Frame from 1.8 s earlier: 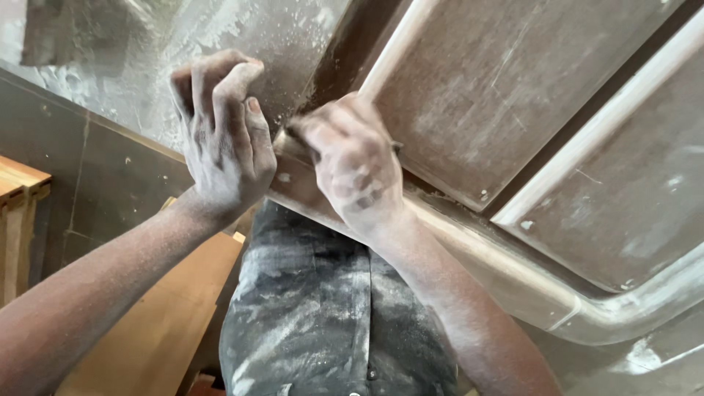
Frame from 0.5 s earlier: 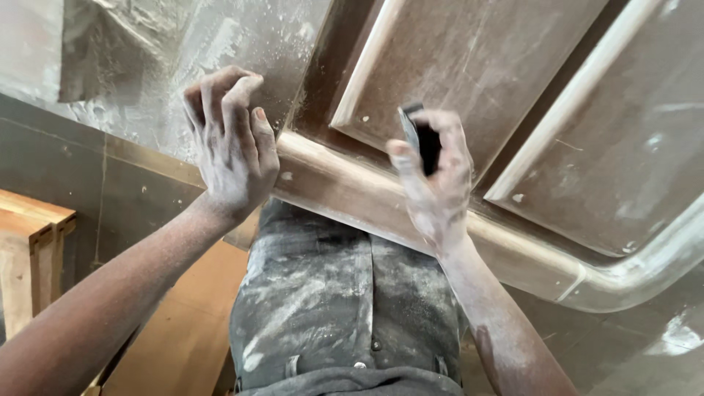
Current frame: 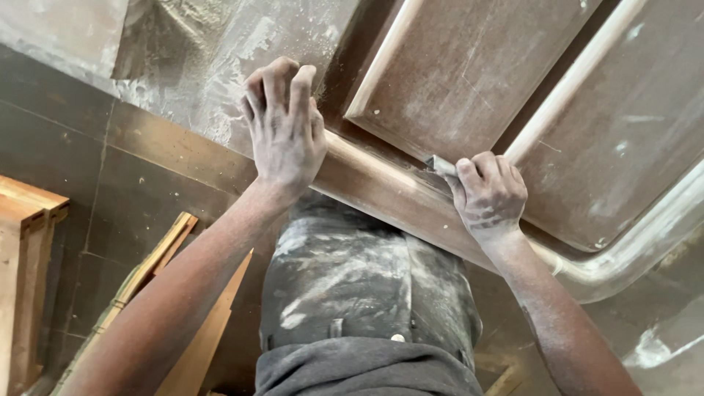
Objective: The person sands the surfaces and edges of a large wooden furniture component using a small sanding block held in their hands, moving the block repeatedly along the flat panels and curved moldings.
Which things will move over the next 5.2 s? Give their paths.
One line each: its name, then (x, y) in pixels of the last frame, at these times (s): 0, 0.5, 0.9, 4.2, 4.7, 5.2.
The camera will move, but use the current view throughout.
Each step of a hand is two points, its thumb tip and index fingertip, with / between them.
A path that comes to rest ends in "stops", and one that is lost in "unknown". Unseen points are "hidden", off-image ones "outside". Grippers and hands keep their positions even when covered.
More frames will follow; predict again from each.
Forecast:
small folded gray sandpaper block: (444, 167) (437, 173) (395, 148) (478, 191) (539, 225) outside
left hand: (304, 108)/(307, 71) (306, 113)/(281, 91) (302, 125)/(279, 116) (397, 155)/(384, 161) (399, 155)/(380, 160) (412, 165)/(405, 163)
right hand: (437, 168)/(463, 169) (432, 172)/(453, 182) (390, 146)/(409, 155) (480, 194)/(495, 201) (541, 226)/(560, 235) (659, 269)/(681, 269)

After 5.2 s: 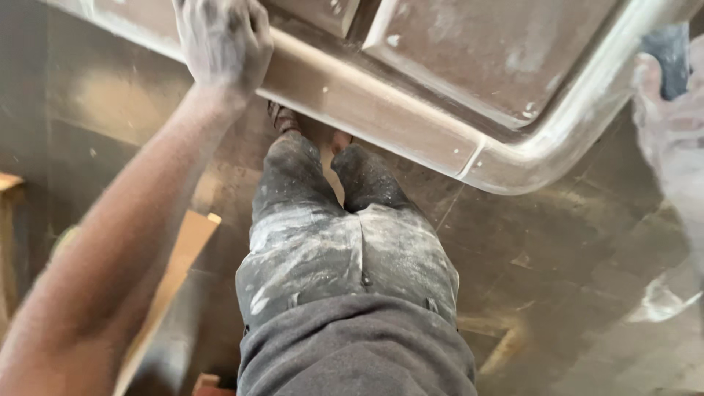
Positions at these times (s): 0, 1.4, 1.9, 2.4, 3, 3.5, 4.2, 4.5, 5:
small folded gray sandpaper block: (668, 57) (533, 129) (527, 131) (529, 132) (518, 133) (491, 113) (439, 76) (411, 55) (390, 48)
left hand: outside (437, 30)/(480, 20) (438, 28)/(485, 21) (436, 29)/(483, 20) (429, 30)/(476, 24) (435, 26)/(477, 21) (434, 26)/(473, 25) (447, 3)/(485, 5) (435, 6)/(474, 20)
right hand: (567, 98)/(589, 88) (542, 129)/(561, 139) (553, 130)/(544, 137) (532, 140)/(566, 118) (522, 129)/(538, 121) (474, 104)/(536, 109) (490, 120)/(555, 114) (444, 44)/(471, 81) (399, 35)/(415, 80)

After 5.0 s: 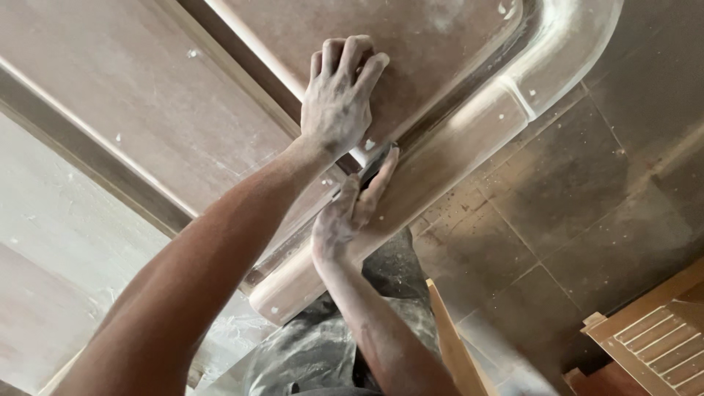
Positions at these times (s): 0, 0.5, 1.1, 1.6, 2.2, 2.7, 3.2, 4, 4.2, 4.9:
small folded gray sandpaper block: (375, 166) hidden hidden (288, 272) (205, 260) (173, 220) (87, 115) (9, 77) (8, 79) (3, 88)
left hand: (356, 89)/(383, 58) (325, 84)/(365, 30) (175, 249)/(168, 229) (285, 306)/(263, 265) (222, 270)/(191, 253) (177, 234)/(157, 210) (107, 132)/(86, 115) (48, 99)/outside (115, 171)/(28, 142) (44, 120)/outside
right hand: (370, 165)/(410, 143) (346, 200)/(340, 148) (348, 191)/(332, 138) (295, 265)/(291, 262) (91, 47)/(14, 19) (92, 41)/(33, 30) (125, 20)/(70, 4) (82, 26)/(18, 22) outside outside

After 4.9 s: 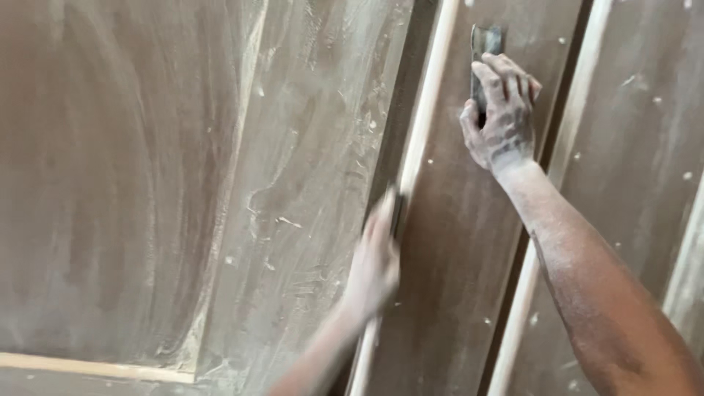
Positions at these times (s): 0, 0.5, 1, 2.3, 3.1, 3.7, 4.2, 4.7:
small folded gray sandpaper block: (397, 213) (393, 234) (388, 254) hidden outside outside outside (528, 296)
left hand: (382, 240)/(392, 191) outside (383, 287)/(398, 239) outside/(465, 394) (469, 288)/(482, 263) (464, 277)/(466, 259) (473, 287)/(482, 262) (494, 208)/(511, 170)
right hand: (478, 99)/(480, 59) (474, 86)/(477, 53) (473, 90)/(475, 63) outside outside outside outside (518, 329)/(519, 298)

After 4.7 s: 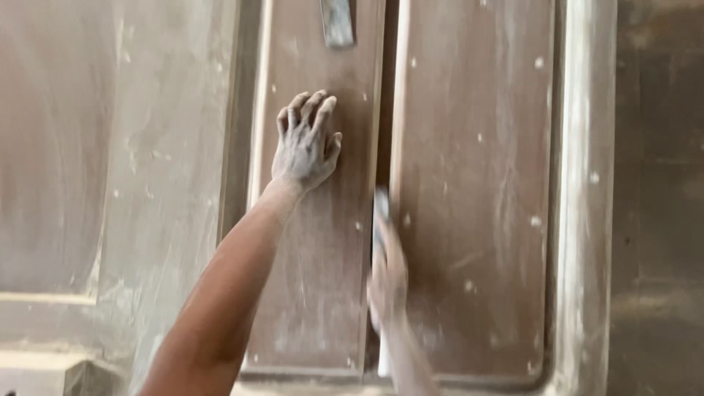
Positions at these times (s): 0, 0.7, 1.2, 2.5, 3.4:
small folded gray sandpaper block: (382, 211) (387, 91) outside outside outside
left hand: (336, 139)/(331, 99) (354, 52)/(348, 8) (361, 33)/outside (356, 26)/outside (354, 28)/outside
right hand: (378, 243)/(376, 215) (387, 119)/(387, 86) (391, 4)/outside outside outside

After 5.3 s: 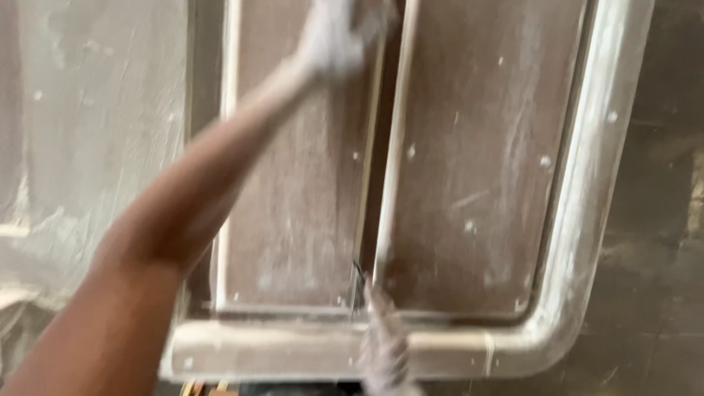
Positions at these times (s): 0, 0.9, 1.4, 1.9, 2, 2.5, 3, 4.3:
small folded gray sandpaper block: (359, 286) hidden hidden hidden hidden hidden (399, 114) (482, 255)
left hand: (395, 83)/(385, 20) (384, 237)/(391, 201) (370, 314)/(381, 272) (409, 44)/outside (409, 92)/(409, 28) outside (405, 136)/(411, 87) (476, 238)/(506, 209)
right hand: (378, 276)/(376, 257) (453, 121)/(450, 93) (455, 115)/(461, 74) (477, 64)/(485, 34) (479, 23)/outside outside outside (474, 273)/(484, 225)

